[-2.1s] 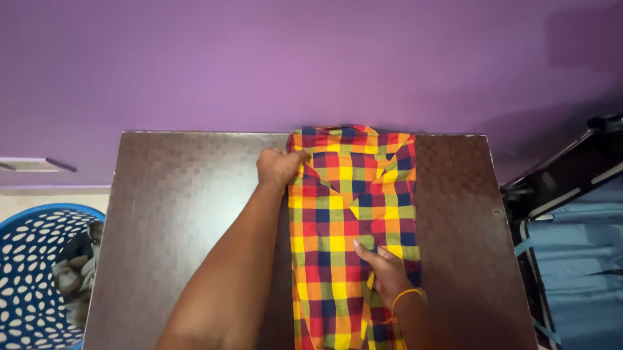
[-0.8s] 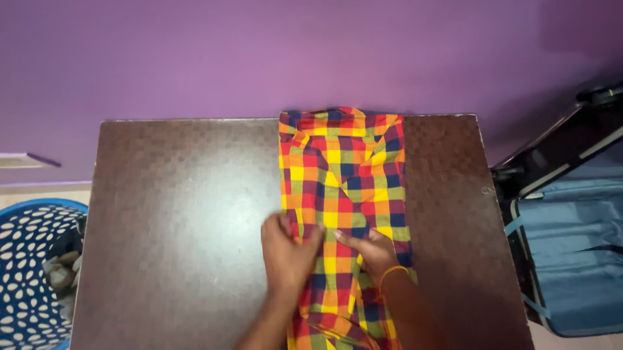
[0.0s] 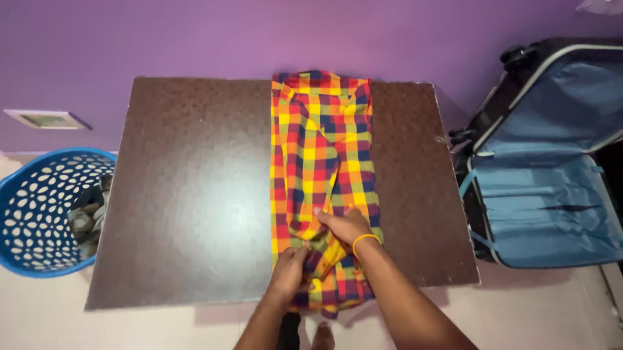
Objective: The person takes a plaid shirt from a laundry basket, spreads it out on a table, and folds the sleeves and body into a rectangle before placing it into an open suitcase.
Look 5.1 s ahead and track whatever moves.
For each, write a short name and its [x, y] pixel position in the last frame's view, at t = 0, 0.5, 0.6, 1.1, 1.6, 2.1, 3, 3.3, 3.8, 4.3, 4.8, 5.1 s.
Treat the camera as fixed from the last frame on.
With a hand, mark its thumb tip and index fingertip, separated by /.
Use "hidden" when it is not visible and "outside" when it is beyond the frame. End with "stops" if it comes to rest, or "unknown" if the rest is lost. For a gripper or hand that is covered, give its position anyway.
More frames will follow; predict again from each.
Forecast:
red and yellow plaid shirt: [324, 187] [325, 208] [329, 209] [331, 201] [321, 184] [308, 182] [299, 156] [296, 156] [295, 157] [302, 180] [317, 189] [318, 191]
left hand: [307, 246]/[308, 256] [318, 323]/[314, 314] [323, 325]/[307, 319] [308, 299]/[280, 294] [288, 257]/[268, 251] [262, 145]/[243, 137] [257, 83]/[251, 88] [254, 81]/[248, 86] [254, 100]/[252, 93] [280, 185]/[261, 163] [297, 261]/[281, 226] [280, 295]/[259, 308]
right hand: [318, 211]/[340, 213] [319, 276]/[327, 291] [322, 288]/[334, 287] [326, 273]/[339, 266] [323, 212]/[334, 206] [316, 169]/[324, 178] [317, 172]/[323, 179] [314, 172]/[319, 184] [312, 171]/[321, 175] [312, 176]/[326, 176] [310, 239]/[328, 209] [336, 283]/[370, 263]

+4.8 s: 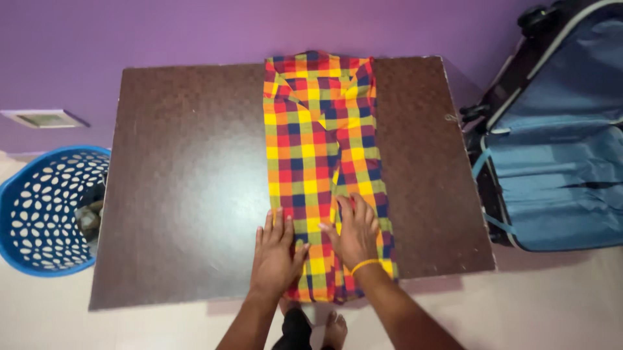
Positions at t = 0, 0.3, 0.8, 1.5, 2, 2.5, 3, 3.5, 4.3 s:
red and yellow plaid shirt: [326, 175] [327, 177] [331, 197] [342, 194] [336, 152] [320, 159] [318, 160] [318, 142] [320, 142]
left hand: [308, 249]/[290, 214] [292, 282]/[271, 295] [298, 308]/[295, 307] [319, 307]/[297, 297] [280, 153]/[295, 166] [292, 183]/[278, 180] [279, 180]/[274, 177] [276, 135]/[257, 136] [270, 206]/[271, 213]
right hand: [320, 226]/[338, 195] [348, 270]/[383, 249] [376, 313]/[382, 298] [410, 289]/[410, 279] [412, 154]/[403, 168] [376, 197]/[384, 194] [375, 180]/[377, 180] [364, 140]/[366, 140] [372, 209]/[376, 201]

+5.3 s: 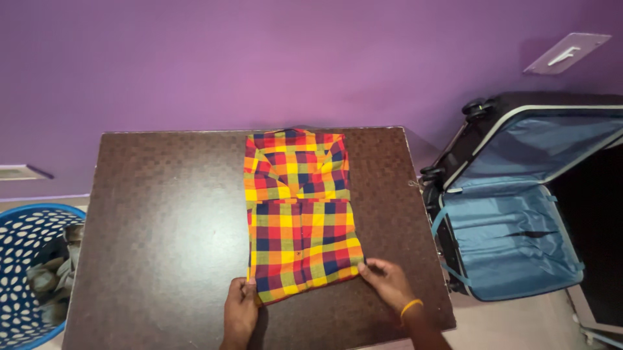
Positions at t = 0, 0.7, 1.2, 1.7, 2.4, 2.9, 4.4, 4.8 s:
red and yellow plaid shirt: [301, 211] [307, 226] [308, 233] [302, 226] stops
left hand: [252, 280]/[253, 286] [279, 296]/[264, 301] [278, 266]/[257, 267] [267, 242]/[269, 232] [266, 279]/[272, 269] [260, 243]/[232, 231] [304, 304]/[282, 278] [300, 307]/[276, 284]
right hand: [359, 269]/[361, 266] [354, 278]/[353, 284] [352, 253]/[349, 255] [336, 247]/[334, 239] [344, 278]/[341, 268] [343, 228]/[362, 212] [337, 263]/[327, 269] [330, 269]/[332, 274]

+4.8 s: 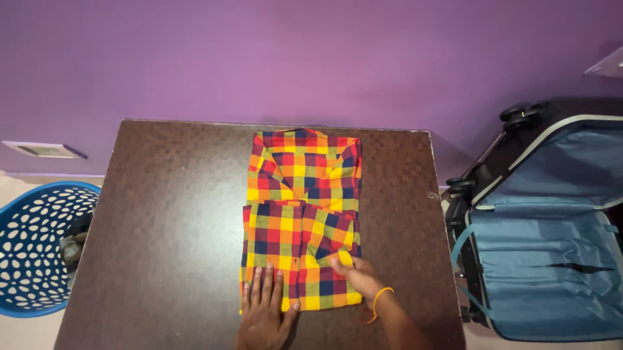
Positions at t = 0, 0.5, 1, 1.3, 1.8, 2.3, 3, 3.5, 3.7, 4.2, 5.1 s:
left hand: [294, 303]/[274, 276] [295, 301]/[275, 269] [301, 288]/[282, 257] [303, 284]/[270, 253] [246, 221]/[228, 217] [245, 209]/[250, 207] [245, 202]/[239, 197] [252, 259]/[242, 255] [252, 272]/[241, 277] [248, 295]/[246, 298] [253, 175]/[238, 164]
right hand: [330, 267]/[334, 270] [344, 228]/[350, 220] [322, 253]/[337, 225] [324, 272]/[346, 240] [329, 237]/[353, 220] [353, 208]/[353, 208] [357, 212]/[356, 214] [343, 223]/[354, 225] [349, 266]/[360, 272] [363, 297]/[367, 299] [356, 178]/[370, 175]

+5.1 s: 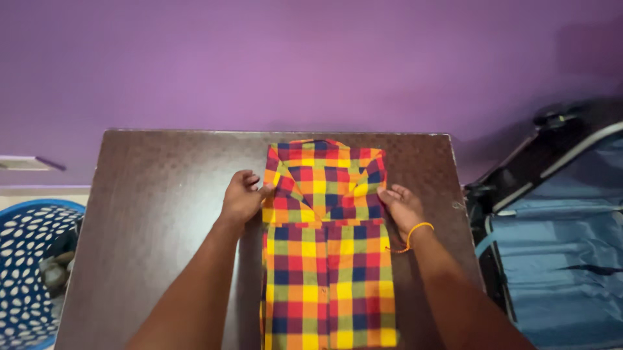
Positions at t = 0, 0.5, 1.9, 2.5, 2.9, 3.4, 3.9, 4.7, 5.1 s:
red and yellow plaid shirt: [326, 243] [330, 239] [331, 269] [322, 223] [318, 222] [327, 232] [350, 280] [337, 306] [339, 318]
left hand: [270, 186]/[252, 174] [275, 158]/[275, 157] [270, 269]/[275, 272] [280, 258]/[254, 247] [274, 223]/[264, 224] [282, 311]/[292, 302] outside outside outside
right hand: [381, 189]/[391, 184] [378, 171]/[378, 167] [391, 263]/[391, 266] [379, 243]/[386, 229] [355, 214]/[368, 198] [402, 294]/[409, 288] outside [385, 308]/[385, 293] [371, 316]/[368, 295]

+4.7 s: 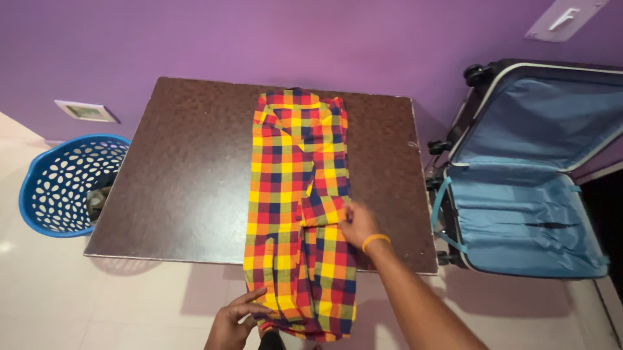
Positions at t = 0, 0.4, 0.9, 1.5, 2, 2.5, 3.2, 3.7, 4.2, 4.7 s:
red and yellow plaid shirt: [300, 210] [297, 211] [299, 216] [297, 214] [301, 217] [297, 178] [296, 180] [302, 174] stops
left hand: [257, 319]/[269, 309] [251, 321]/[263, 309] [255, 315]/[266, 309] [253, 314]/[262, 308] [255, 310]/[264, 303] [252, 187]/[256, 192] [253, 222]/[247, 225] [251, 229]/[246, 224] [258, 247]/[243, 231] [254, 184]/[240, 181]
right hand: [341, 220]/[343, 210] [325, 218]/[325, 204] [330, 257]/[335, 228] [350, 307]/[344, 279] [358, 306]/[347, 277] [340, 215]/[338, 208] [334, 209]/[335, 212] [335, 208]/[340, 206] [334, 243]/[350, 222] [335, 195]/[347, 190]

